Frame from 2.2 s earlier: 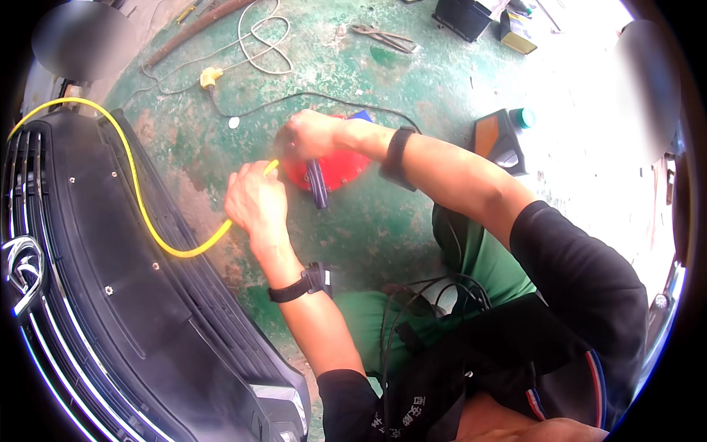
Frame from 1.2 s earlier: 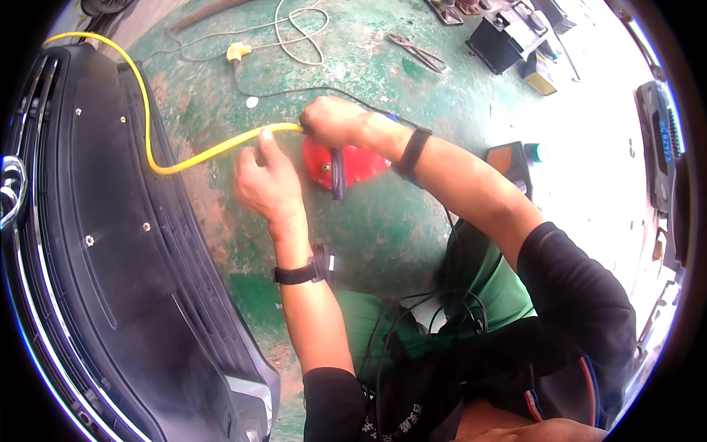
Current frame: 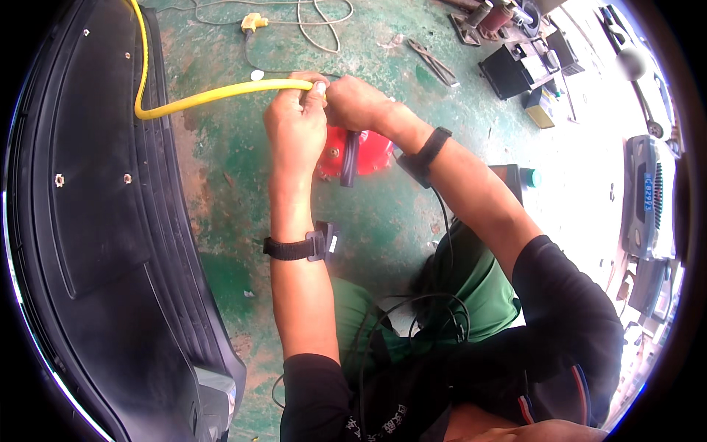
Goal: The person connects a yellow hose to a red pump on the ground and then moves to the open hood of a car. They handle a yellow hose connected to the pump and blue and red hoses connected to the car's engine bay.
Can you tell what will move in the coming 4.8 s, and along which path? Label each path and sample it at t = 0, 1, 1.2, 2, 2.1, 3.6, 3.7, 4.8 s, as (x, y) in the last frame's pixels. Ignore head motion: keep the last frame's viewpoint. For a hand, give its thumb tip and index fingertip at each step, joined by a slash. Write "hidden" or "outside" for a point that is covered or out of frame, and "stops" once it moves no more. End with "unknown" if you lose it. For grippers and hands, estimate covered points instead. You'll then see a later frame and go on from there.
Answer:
yellow hose: (172, 107) (174, 113) (175, 112) (174, 116) (174, 118) (184, 96) (183, 95) (181, 101)
left hand: (320, 84)/(323, 83) (314, 88)/(316, 86) (311, 87)/(313, 85) (311, 88)/(310, 85) (310, 90)/(308, 86) (338, 113)/(327, 108) (336, 112)/(325, 107) (332, 114)/(325, 113)
right hand: (334, 113)/(338, 110) (330, 117)/(339, 111) (326, 118)/(337, 109) (323, 120)/(337, 111) (322, 119)/(332, 106) (316, 98)/(292, 81) (316, 97)/(291, 81) (309, 98)/(290, 82)

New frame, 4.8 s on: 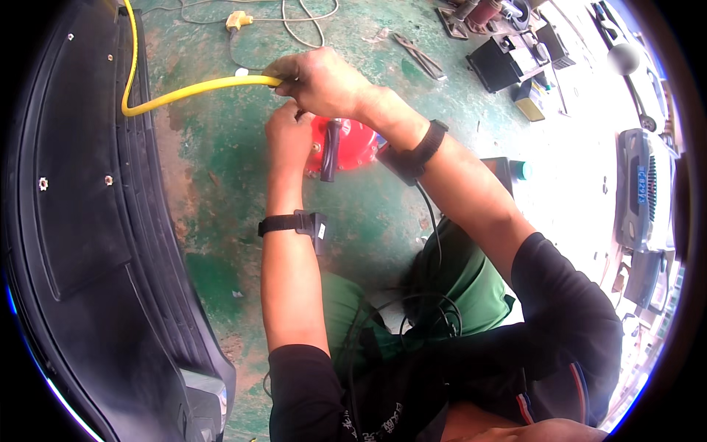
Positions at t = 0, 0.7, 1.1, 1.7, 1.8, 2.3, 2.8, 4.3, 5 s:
yellow hose: (162, 99) (170, 71) (172, 70) (169, 73) (169, 72) (172, 73) (173, 72) (174, 68) (179, 73)
left hand: (314, 108)/(308, 108) (318, 107)/(307, 102) (317, 106)/(308, 100) (322, 110)/(308, 103) (323, 111)/(311, 103) (319, 110)/(310, 102) (319, 107)/(308, 97) (317, 108)/(307, 105) (316, 105)/(302, 122)
right hand: (289, 92)/(269, 76) (284, 78)/(277, 62) (284, 77)/(278, 63) (283, 79)/(277, 65) (283, 79)/(278, 64) (281, 81)/(278, 65) (281, 80)/(277, 65) (288, 86)/(293, 80) (322, 108)/(349, 104)

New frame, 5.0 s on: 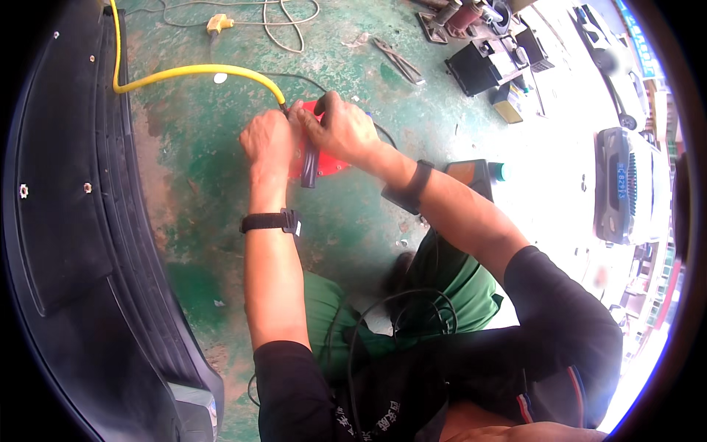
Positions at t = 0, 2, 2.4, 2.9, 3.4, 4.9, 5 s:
left hand: (295, 110)/(281, 127) (297, 108)/(279, 129) (299, 106)/(279, 129) (299, 102)/(277, 128) (298, 106)/(279, 126) (358, 206)/(342, 209) (359, 214)/(352, 219)
right hand: (301, 113)/(329, 109) (300, 130)/(314, 121) (301, 129)/(314, 123) (302, 130)/(315, 124) (302, 130)/(314, 125) (287, 115)/(299, 100) (290, 114)/(300, 99)

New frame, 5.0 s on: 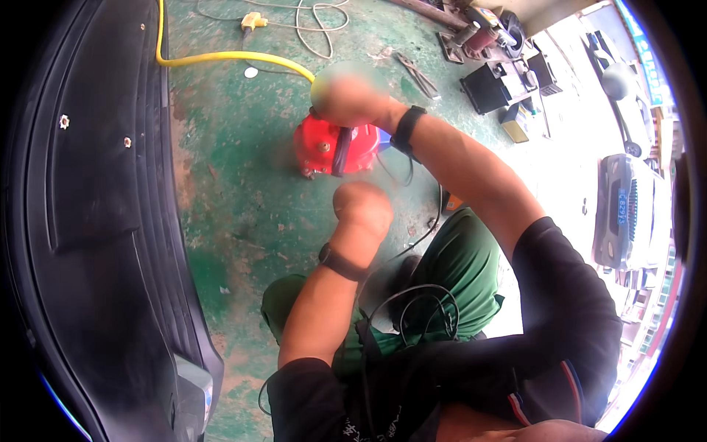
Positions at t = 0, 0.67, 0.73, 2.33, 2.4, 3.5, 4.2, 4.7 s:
left hand: (376, 211)/(368, 215) (375, 216)/(373, 219) (375, 217)/(373, 219) (365, 219)/(363, 221) (367, 220)/(365, 221) (366, 219)/(364, 222) (365, 225)/(367, 220) (364, 225)/(366, 221)
right hand: (322, 112)/(331, 100) (319, 108)/(330, 103) (320, 109)/(330, 103) (336, 145)/(355, 137) (334, 145)/(352, 136) (345, 132)/(356, 146) stops

